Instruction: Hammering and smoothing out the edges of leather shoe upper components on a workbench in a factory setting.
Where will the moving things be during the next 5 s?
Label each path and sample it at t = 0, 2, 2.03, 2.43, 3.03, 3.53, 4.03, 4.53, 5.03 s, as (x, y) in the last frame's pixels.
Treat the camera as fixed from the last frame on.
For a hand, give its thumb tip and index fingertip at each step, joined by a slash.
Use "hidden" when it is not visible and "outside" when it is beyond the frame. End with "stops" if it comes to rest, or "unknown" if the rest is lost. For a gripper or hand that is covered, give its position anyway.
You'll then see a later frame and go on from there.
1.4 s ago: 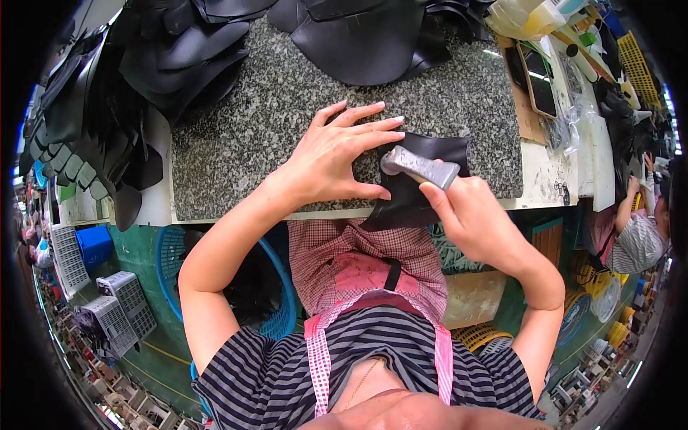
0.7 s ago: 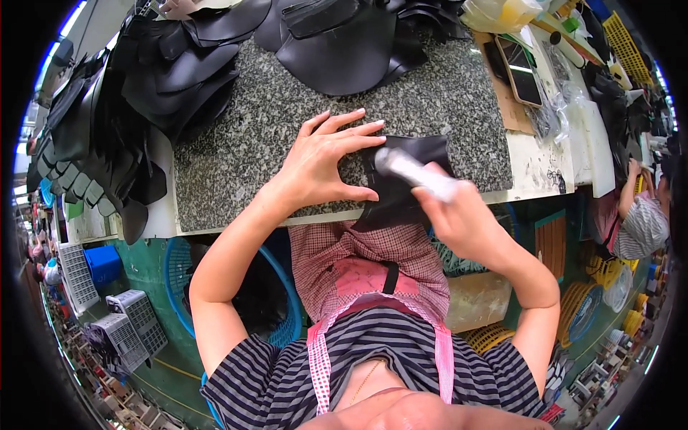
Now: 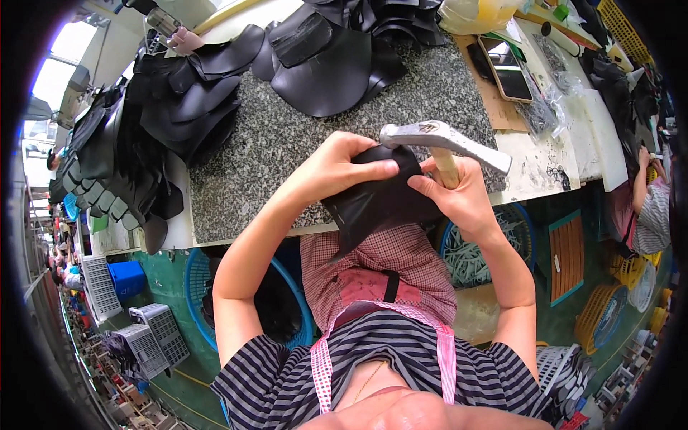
wooden-handled metal hammer: (445, 155) (223, 322) (227, 320) (341, 234) (480, 188) (495, 188) (486, 188) (494, 185) (548, 231)
black leather shoe upper: (376, 200) (220, 289) (219, 290) (211, 338) hidden hidden hidden hidden hidden
left hand: (396, 175)/(385, 168) (272, 283)/(248, 272) (270, 286)/(245, 275) (133, 301)/(124, 331) (342, 348)/(376, 391) (433, 400)/(443, 428) (408, 313)/(432, 362) unknown
right hand: (409, 180)/(417, 170) (273, 429)/(252, 374) (273, 423)/(258, 371) (340, 279)/(353, 259) (464, 199)/(466, 203) (481, 193)/(487, 203) (472, 191)/(478, 198) (483, 197)/(481, 192) (536, 256)/(520, 233)

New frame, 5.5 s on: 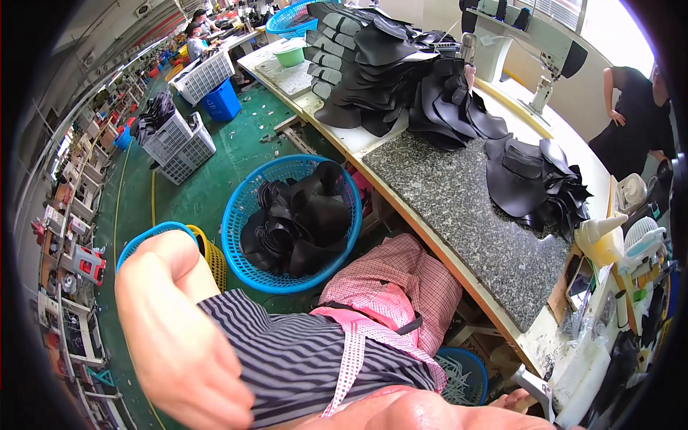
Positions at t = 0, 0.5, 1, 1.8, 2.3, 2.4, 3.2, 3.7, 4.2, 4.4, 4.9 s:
wooden-handled metal hammer: (532, 393) (505, 370) (500, 370) (530, 324) (561, 294) (556, 295) (551, 194) (542, 290) (505, 304) (502, 306) (491, 312)
black leather shoe upper: (516, 180) (516, 180) (516, 180) (516, 180) (516, 180) (516, 180) (512, 199) (475, 278) (469, 279) (467, 278) (461, 274)
left hand: (210, 409)/(204, 402) (205, 48)/(208, 31) (511, 382)/(541, 345) (436, 335)/(440, 335) (478, 340)/(480, 339) (475, 334)/(478, 334) (535, 168)/(536, 156) (478, 253)/(497, 248) (481, 261)/(484, 259) (481, 260)/(483, 257) (476, 257)/(484, 250)
right hand: (497, 394)/(512, 372) (487, 391)/(490, 363) (484, 383)/(488, 358) (520, 332)/(521, 319) (548, 305)/(550, 298) (543, 296)/(545, 289) (546, 188)/(542, 199) (544, 285)/(529, 290) (505, 309)/(489, 315) (502, 309)/(488, 311) (481, 318)/(481, 310)

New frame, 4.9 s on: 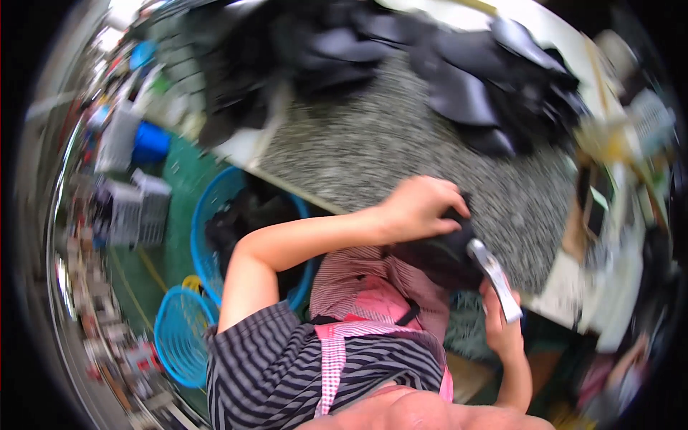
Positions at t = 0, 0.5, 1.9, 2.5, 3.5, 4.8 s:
wooden-handled metal hammer: (496, 282) (498, 268) (492, 243) (502, 227) (479, 239) (493, 241)
black leather shoe upper: (443, 250) (449, 249) (443, 245) (444, 241) (436, 237) (447, 242)
left hand: (455, 228)/(463, 214) (452, 226)/(461, 211) (451, 224)/(453, 207) (434, 228)/(433, 212) (422, 230)/(421, 217) (436, 229)/(439, 218)
right hand: (485, 295)/(483, 281) (491, 282)/(486, 278) (491, 253)/(495, 242) (494, 244)/(499, 236) (473, 259)/(479, 249) (489, 258)/(491, 250)

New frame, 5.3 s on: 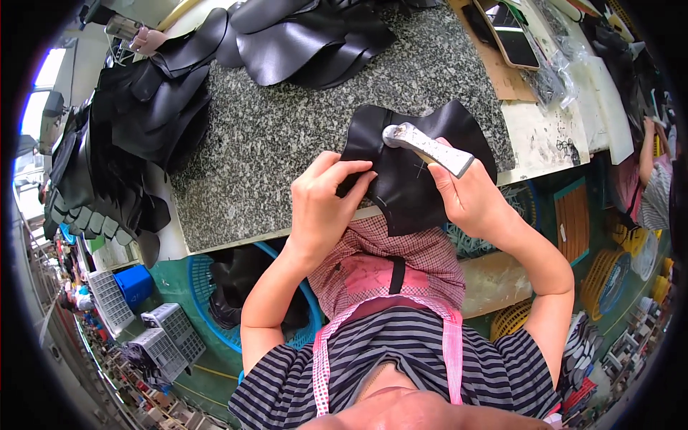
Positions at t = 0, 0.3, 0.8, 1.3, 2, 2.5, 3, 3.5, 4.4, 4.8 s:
wooden-handled metal hammer: (430, 152) (429, 150) (432, 140) (420, 166) (420, 147) (416, 171) (417, 172) (424, 163) (392, 194) (403, 188)
black leather shoe upper: (414, 169) (414, 168) (407, 165) (409, 167) (404, 165) (404, 167) (402, 164) (399, 167) (402, 159) (402, 154)
left hand: (367, 174)/(364, 161) (367, 174)/(357, 160) (368, 175)/(357, 159) (361, 183)/(360, 167) (368, 185)/(358, 163) (349, 185)/(350, 175) (353, 184)/(347, 169) (354, 183)/(343, 164) (361, 195)/(343, 161) (361, 192)/(343, 150)
right hand: (429, 164)/(425, 147) (430, 164)/(426, 147) (432, 163)/(435, 154) (421, 182)/(420, 170) (426, 172)/(419, 153) (414, 186)/(399, 164) (419, 192)/(395, 160) (418, 184)/(414, 170) (411, 213)/(402, 188) (397, 206)/(393, 186)

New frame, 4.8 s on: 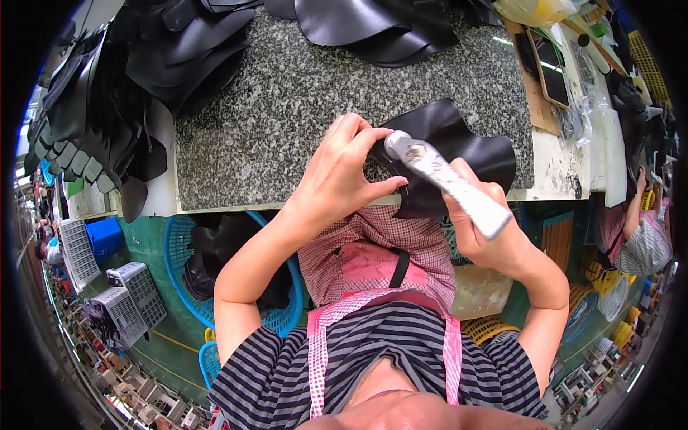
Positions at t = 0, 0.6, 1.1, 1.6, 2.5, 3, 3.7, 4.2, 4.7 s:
wooden-handled metal hammer: (447, 183) (498, 139) (403, 159) (379, 185) (482, 158) (413, 50) outside (509, 88) (395, 10)
black leather shoe upper: (443, 150) (435, 175) (325, 230) (267, 268) hidden hidden hidden hidden hidden
black leather shoe upper: (344, 17) (344, 17) (344, 17) (344, 17) (336, 4) (366, 9) (334, 16) (316, 7) outside
left hand: (393, 178)/(386, 132) (445, 140)/(428, 128) (347, 164)/(365, 183) (203, 250)/(223, 244) outside (328, 3)/outside (281, 51)/(309, 34) (285, 30)/(297, 16) (272, 24)/(274, 21)
right hand: (438, 198)/(436, 178) (452, 160)/(476, 118) (360, 213)/(376, 186) (346, 224)/(347, 208) (455, 172)/(450, 168) (405, 61)/(419, 63) (414, 21)/(413, 2) (481, 92)/(481, 90) (392, 29)/(405, 28)

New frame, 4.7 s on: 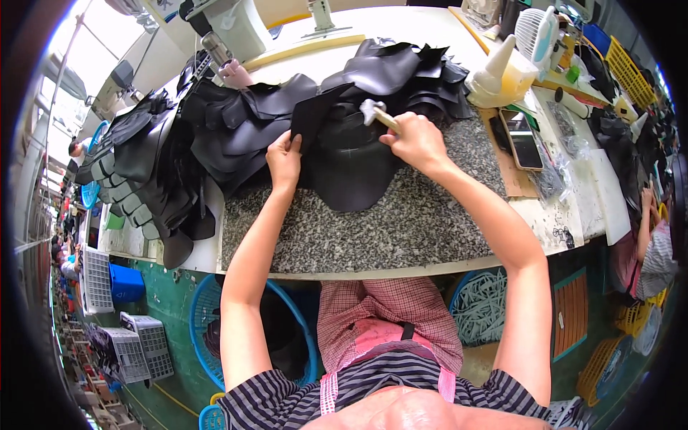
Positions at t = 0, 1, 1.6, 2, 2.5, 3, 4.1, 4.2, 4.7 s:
wooden-handled metal hammer: (387, 121) (457, 175) (471, 212) (449, 255) (452, 256) (455, 217) (424, 246) (425, 244) (438, 239)
black leather shoe upper: (350, 163) (402, 219) (405, 262) (408, 255) (405, 247) (409, 242) (397, 249) stops
black leather shoe upper: (316, 110) (328, 120) (337, 138) stops
left hand: (299, 134)/(300, 131) (317, 144)/(312, 126) (395, 234)/(393, 223) (398, 245)/(401, 235) (399, 236)/(396, 224) (398, 237)/(394, 224) (383, 250)/(378, 236) (373, 259)/(370, 245) (374, 260)/(368, 249)
right hand: (386, 138)/(396, 136) (443, 197)/(457, 203) (464, 225)/(459, 222) (450, 267)/(447, 263) (452, 268)/(452, 261) (451, 230)/(444, 219) (425, 251)/(431, 249) (423, 254)/(432, 253) (437, 252)/(430, 239)

